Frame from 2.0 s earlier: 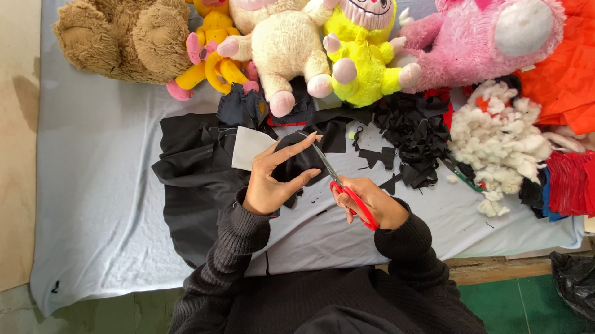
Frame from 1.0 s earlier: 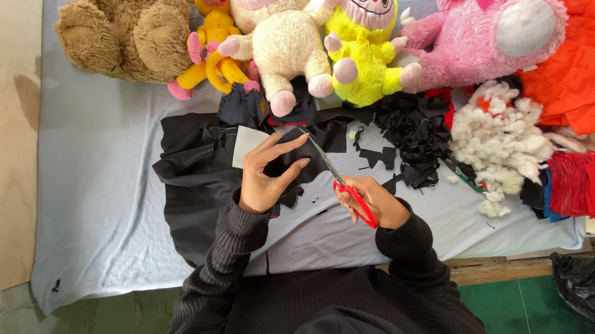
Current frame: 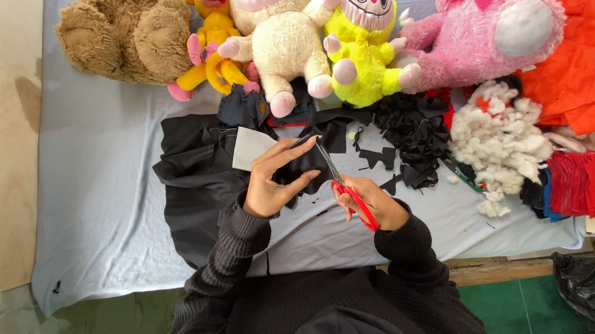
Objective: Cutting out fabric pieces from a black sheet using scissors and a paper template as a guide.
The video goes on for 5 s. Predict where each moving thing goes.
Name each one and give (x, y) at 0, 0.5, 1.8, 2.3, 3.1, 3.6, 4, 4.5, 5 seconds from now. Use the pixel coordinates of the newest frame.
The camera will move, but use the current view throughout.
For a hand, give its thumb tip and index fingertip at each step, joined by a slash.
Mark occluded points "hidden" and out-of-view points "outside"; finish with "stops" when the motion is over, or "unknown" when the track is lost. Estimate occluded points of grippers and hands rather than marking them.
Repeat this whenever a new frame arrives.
red-handled scissors: (344, 189) (344, 189) (346, 190) (346, 188) (346, 187) (347, 190) (349, 188) (348, 187) (361, 164)
left hand: (318, 171)/(316, 138) (318, 170)/(315, 137) (321, 173)/(320, 135) (324, 173)/(321, 136) (325, 172)/(322, 136) (321, 172)/(321, 149) (322, 176)/(325, 154) (321, 177)/(325, 156) (292, 158)/(293, 132)
right hand: (339, 192)/(339, 203) (338, 190)/(343, 204) (340, 195)/(336, 199) (338, 189)/(340, 201) (338, 188)/(343, 201) (340, 197)/(337, 198) (343, 192)/(339, 198) (340, 189)/(343, 203) (352, 162)/(349, 179)

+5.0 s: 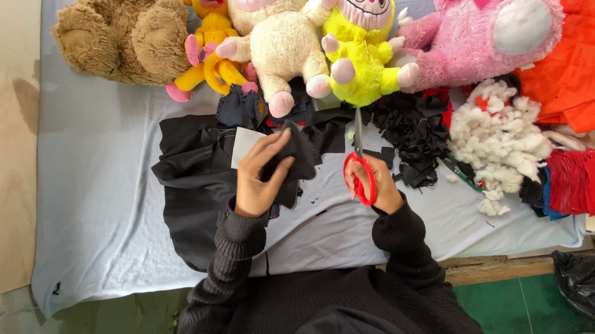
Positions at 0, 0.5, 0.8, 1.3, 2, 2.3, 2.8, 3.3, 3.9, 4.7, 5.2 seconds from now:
red-handled scissors: (360, 162) (339, 164) (346, 158) (377, 143) (384, 145) stops
black fabric cutout: (292, 155) (308, 193) (259, 174) (237, 169) (237, 169) (237, 169) (237, 169) (237, 169) (237, 169) (292, 148) (292, 148)
black fabric trimmings: hidden (301, 151) (301, 151) (301, 151) (279, 163) (274, 163) (268, 162) (269, 162) (260, 158) (327, 162) (327, 157)
left hand: (291, 158)/(292, 131) (320, 200)/(322, 173) (262, 174)/(262, 150) (293, 164)/(296, 141) (278, 168)/(280, 161) (275, 164)/(275, 143) (311, 153)/(313, 136) (315, 157)/(309, 140) (312, 160)/(308, 151) (308, 168)/(301, 168) (293, 157)/(285, 146)
right hand: (351, 161)/(349, 178) (325, 186)/(332, 174) (330, 174)/(339, 165) (374, 154)/(385, 142) (374, 152)/(385, 141) (351, 157)/(348, 146) (336, 154)/(343, 144) (271, 171)/(260, 150) (266, 160)/(265, 153) (336, 163)/(336, 155) (328, 157)/(323, 153)

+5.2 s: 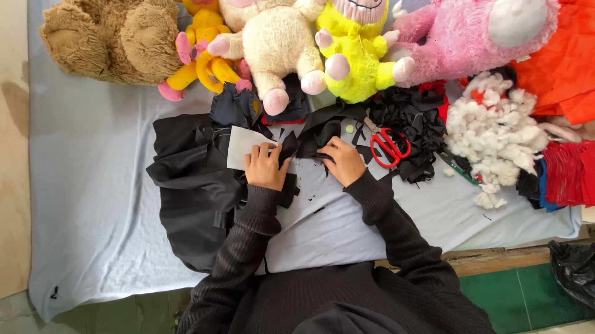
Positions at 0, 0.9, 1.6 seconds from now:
black fabric cutout: (286, 148) (273, 158) (250, 164)
black fabric remnant: (321, 131) (336, 134) (333, 132)
black fabric trimmings: (322, 156) (404, 132) hidden
left hand: (288, 157)/(280, 146) (253, 147)/(258, 162) (238, 145)/(231, 147)
right hand: (323, 156)/(318, 152) (395, 128)/(398, 124) (329, 163)/(328, 156)

